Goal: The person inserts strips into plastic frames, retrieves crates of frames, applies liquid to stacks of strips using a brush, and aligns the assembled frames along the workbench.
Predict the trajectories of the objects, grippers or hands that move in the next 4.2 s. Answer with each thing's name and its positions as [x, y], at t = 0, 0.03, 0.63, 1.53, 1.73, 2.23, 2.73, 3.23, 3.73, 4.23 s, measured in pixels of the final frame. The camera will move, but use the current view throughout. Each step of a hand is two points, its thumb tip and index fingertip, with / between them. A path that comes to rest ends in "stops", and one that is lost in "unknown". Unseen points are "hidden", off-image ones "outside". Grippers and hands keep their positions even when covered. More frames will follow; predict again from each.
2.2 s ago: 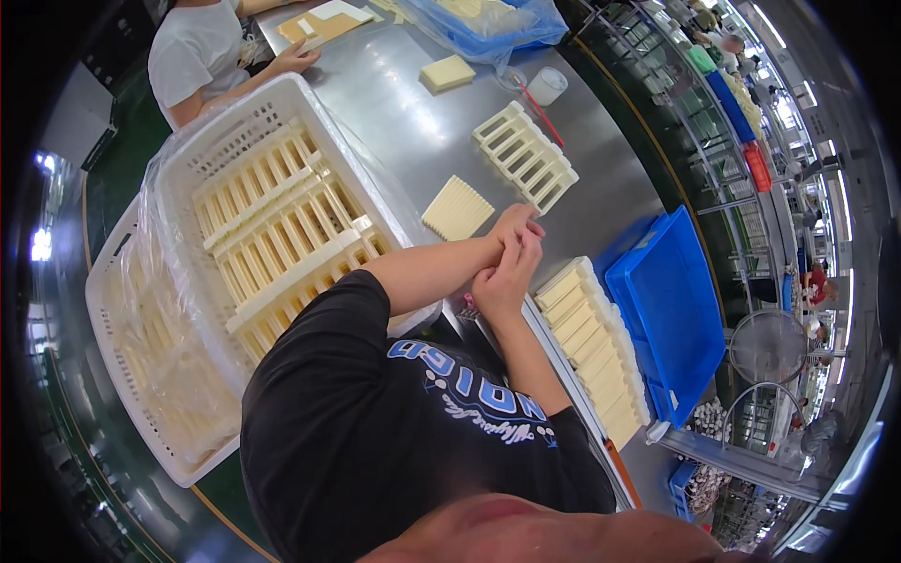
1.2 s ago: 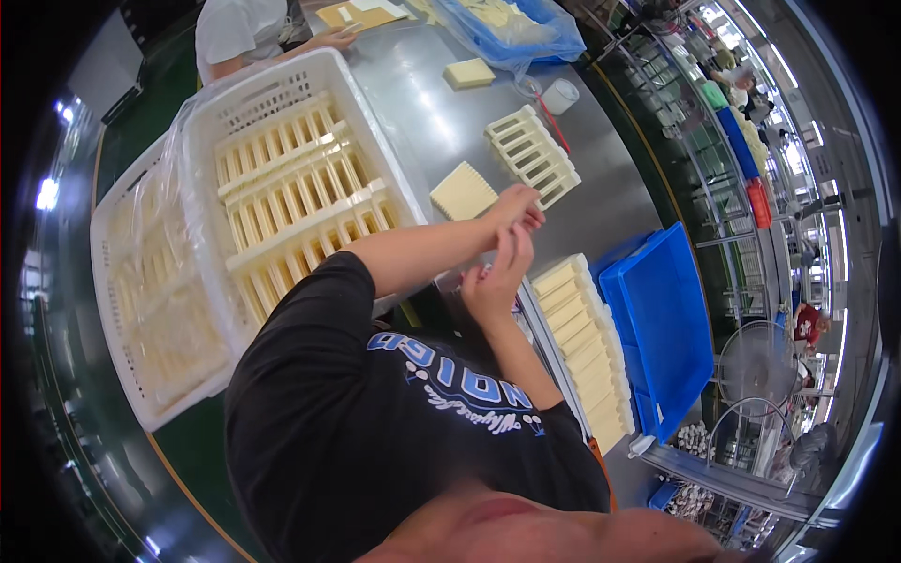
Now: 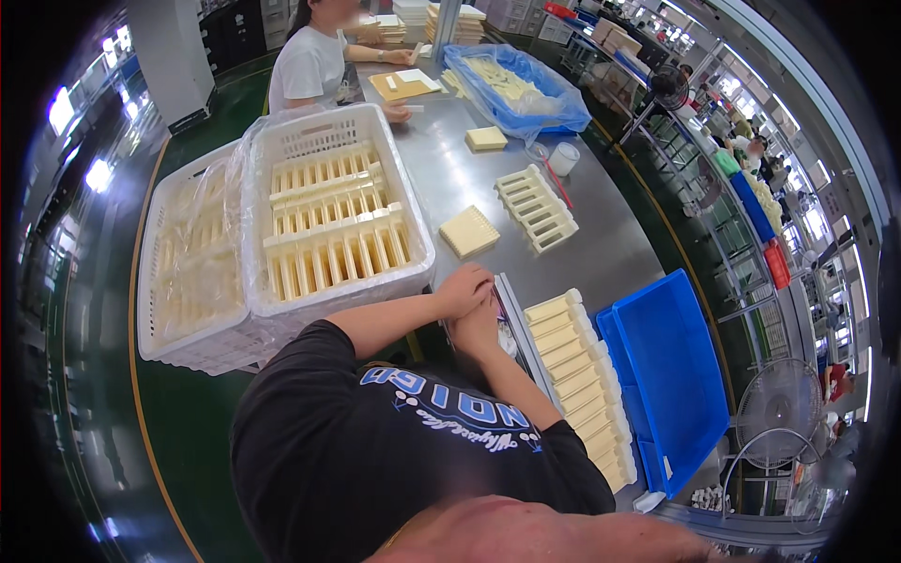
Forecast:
open white crate of plastic frames: [334, 208] [334, 208] [334, 208] [334, 208] [340, 211] [344, 208] [348, 216] [348, 253] [348, 280] [340, 277]
plastic-covered white crate of frames: [197, 256] [197, 256] [197, 256] [197, 256] [207, 260] [211, 257] [206, 262] [197, 248] [212, 225] [214, 217]
left hand: [488, 287]/[489, 282] [487, 286]/[488, 282] [484, 287]/[487, 284] [209, 266]/[198, 247] [168, 290]/[153, 274] [171, 287]/[158, 271] [176, 285]/[164, 265] [166, 273]/[167, 251] [171, 234]/[176, 221] [176, 221]/[181, 210]
right hand: [454, 312]/[465, 283] [454, 312]/[465, 283] [452, 316]/[465, 285] [314, 310]/[315, 278] [266, 287]/[278, 266] [276, 276]/[282, 269] [278, 285]/[287, 277] [266, 304]/[277, 301] [246, 300]/[253, 299] [239, 296]/[248, 293]

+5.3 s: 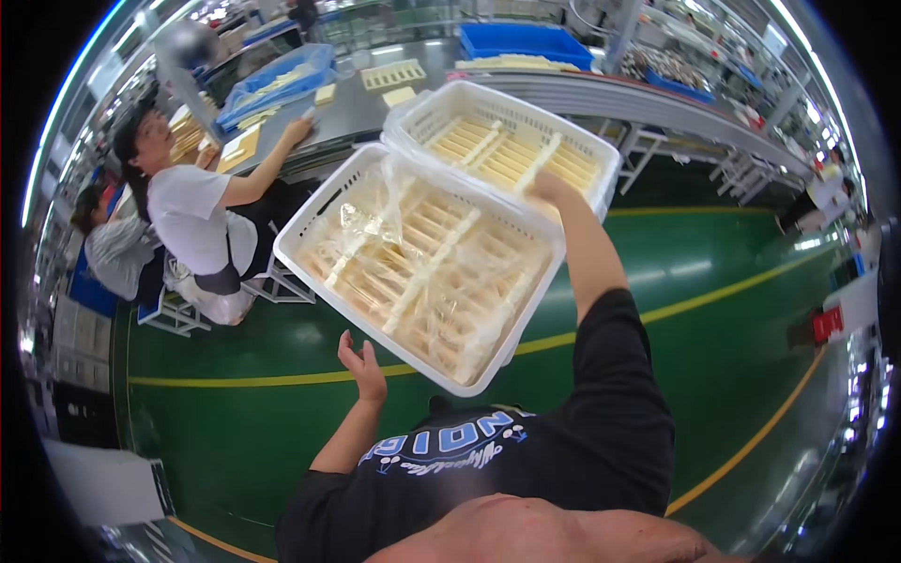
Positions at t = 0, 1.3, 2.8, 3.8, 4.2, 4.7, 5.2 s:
open white crate of plastic frames: [504, 148] [500, 162] [510, 152] [534, 163] [534, 165] [527, 163] [512, 153]
plastic-covered white crate of frames: [422, 265] [432, 287] [513, 287] [540, 271] [551, 270] [574, 283] [576, 280]
left hand: [363, 352]/[344, 341] [384, 312]/[404, 305] [435, 301]/[441, 307] [451, 287]/[469, 294] [444, 309]/[451, 314] [366, 330]/[362, 335] [351, 302]/[348, 304]
right hand: [512, 191]/[519, 173] [524, 233]/[548, 226] [562, 194]/[577, 186] [618, 316]/[638, 313] [630, 315]/[645, 312] [580, 342]/[604, 339] [569, 277]/[594, 264]

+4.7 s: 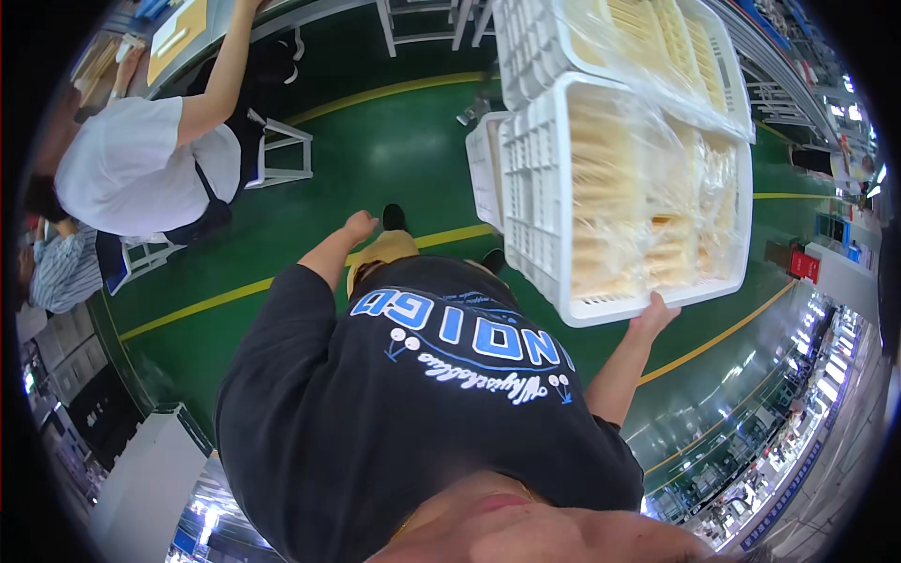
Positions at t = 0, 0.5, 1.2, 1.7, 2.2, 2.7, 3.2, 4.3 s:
open white crate of plastic frames: [641, 49] [635, 36] [642, 39] [629, 30] [630, 46] [628, 42] [653, 31] [653, 31]
plastic-covered white crate of frames: [650, 204] [669, 220] stops
left hand: [375, 217]/[369, 222] [352, 185]/[348, 185] [400, 46]/[402, 44] outside [565, 2]/[548, 0] outside outside outside
right hand: [653, 289]/[672, 287] [680, 239]/[712, 242] [545, 50]/[555, 40] [646, 100]/[681, 110] [655, 130]/[666, 151] [658, 125]/[666, 147] [684, 30]/[699, 43] outside

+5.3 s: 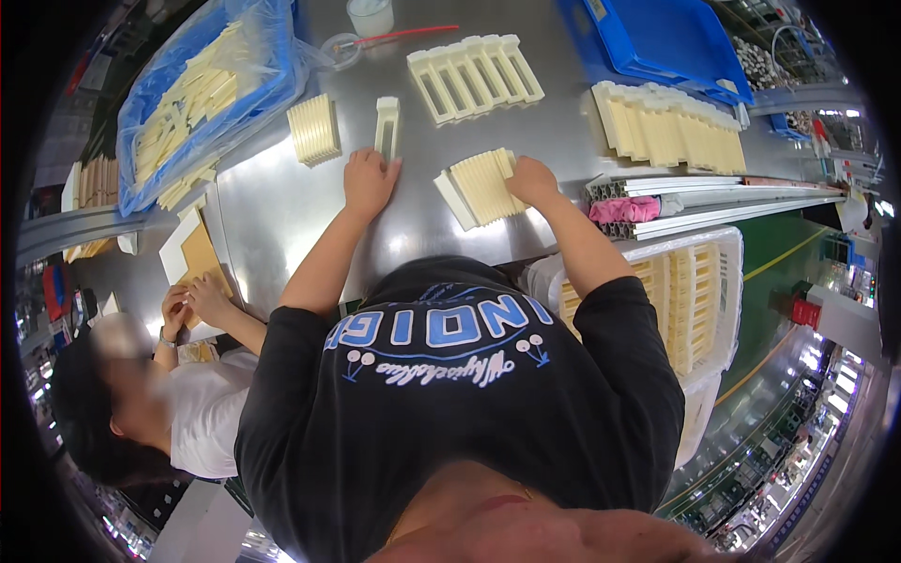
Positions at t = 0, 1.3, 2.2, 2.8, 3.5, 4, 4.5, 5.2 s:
white slotted plastic frame: [386, 132] [425, 154] [429, 140] [582, 113] [596, 116] stops
white slotted plastic frame: [431, 89] [431, 89] [431, 89] [431, 89] [429, 89] [398, 111] [423, 136] [444, 142]
cream pleated strip: hidden [434, 180] [431, 147] [583, 117] [597, 121] stops
cream pleated strip: hidden hidden hidden [515, 182] [515, 180] [508, 183] [490, 166] [448, 158]
left hand: [394, 163]/[382, 157] [417, 145]/[437, 141] [435, 148]/[447, 139] [414, 162]/[419, 156] [427, 104]/[413, 104] [394, 122]/[391, 119] [425, 149]/[423, 137] [427, 139]/[446, 130]
right hand: [514, 179]/[522, 164] [444, 174]/[455, 134] [438, 179]/[438, 151] [578, 116]/[585, 107] [519, 177]/[524, 161] [512, 182]/[518, 166] [492, 154]/[489, 158] [453, 157]/[468, 111]

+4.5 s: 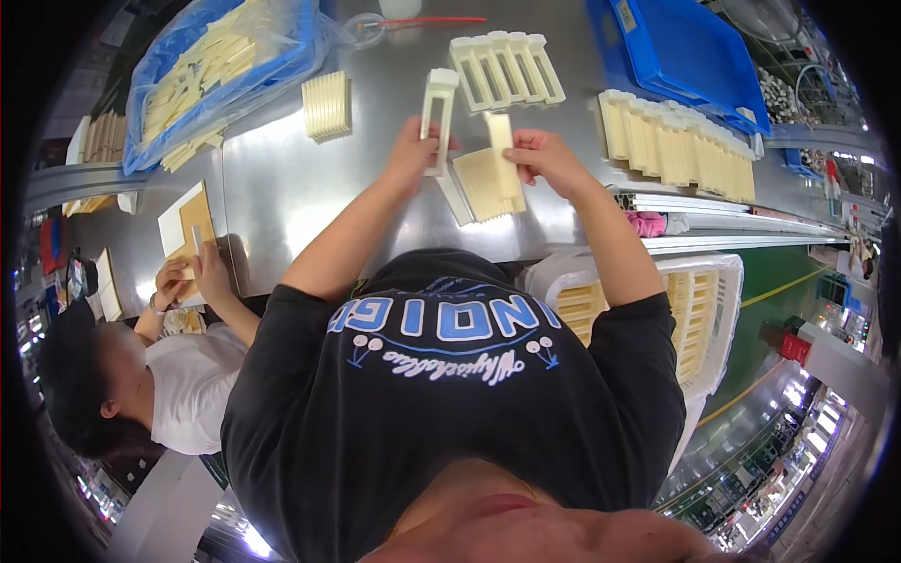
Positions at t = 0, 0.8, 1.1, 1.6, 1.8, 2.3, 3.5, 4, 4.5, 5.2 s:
white slotted plastic frame: [438, 121] [460, 126] [457, 119] [547, 98] [653, 131] [657, 140] stops
white slotted plastic frame: [470, 73] [470, 73] [470, 73] [470, 73] [470, 73] [470, 73] [433, 91] [476, 124] [478, 129] [564, 99]
cream pleated strip: [504, 159] [463, 143] [459, 126] [551, 103] [653, 137] [658, 147] stops
cream pleated strip: hidden hidden hidden [513, 181] [513, 181] [513, 181] [527, 138] [490, 145] [480, 146] [565, 105]
left hand: [437, 135]/[437, 123] [441, 125]/[462, 119] [446, 126]/[459, 114] [493, 156]/[497, 136] [447, 151]/[452, 142] [424, 144]/[429, 137] [423, 113]/[417, 105] [461, 125]/[472, 126] [448, 120]/[468, 110] [492, 114]/[501, 104]
right hand: [506, 148]/[502, 152] [466, 146]/[488, 101] [471, 146]/[470, 113] [551, 125]/[559, 104] [634, 140]/[643, 129] [649, 156]/[654, 155] [527, 129]/[523, 133] [488, 130]/[489, 113] [477, 141]/[497, 107] [546, 126]/[552, 101]

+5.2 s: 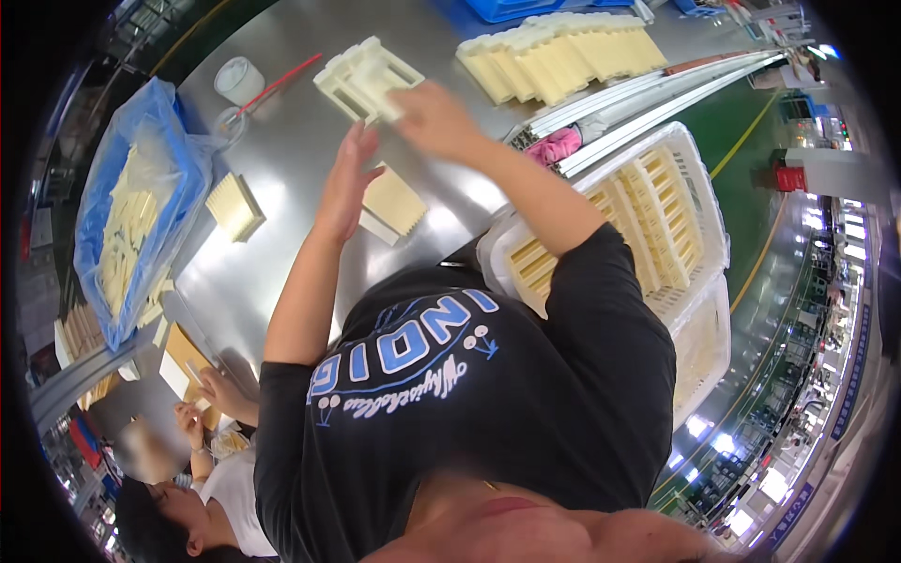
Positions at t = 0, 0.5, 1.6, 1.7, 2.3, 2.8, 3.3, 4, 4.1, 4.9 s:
white slotted plastic frame: [383, 93] [584, 51] [575, 49] stops
white slotted plastic frame: [342, 93] [342, 93] [304, 138] [301, 143] [297, 154] [309, 173] [311, 164] [315, 149] [330, 131] [585, 54]
cream pleated strip: [387, 97] [586, 57] [578, 55] stops
cream pleated strip: hidden hidden [404, 194] [401, 196] [407, 185] [358, 178] [331, 175] [328, 149] [341, 134] [586, 60]
left hand: [350, 140]/[361, 124] [301, 188]/[300, 182] [338, 149]/[329, 152] [334, 149]/[328, 156] [313, 164]/[315, 155] [330, 174]/[326, 165] [309, 171]/[325, 156] [314, 161]/[338, 142] [319, 150]/[356, 131] [313, 186]/[325, 177]
right hand: [407, 118]/[401, 93] [584, 66]/[584, 56] [406, 195]/[410, 186] [404, 197]/[407, 187] [405, 195]/[410, 181] [358, 177]/[359, 182] [333, 179]/[328, 132] [346, 173]/[328, 146] [352, 157]/[341, 130] [571, 70]/[571, 56]

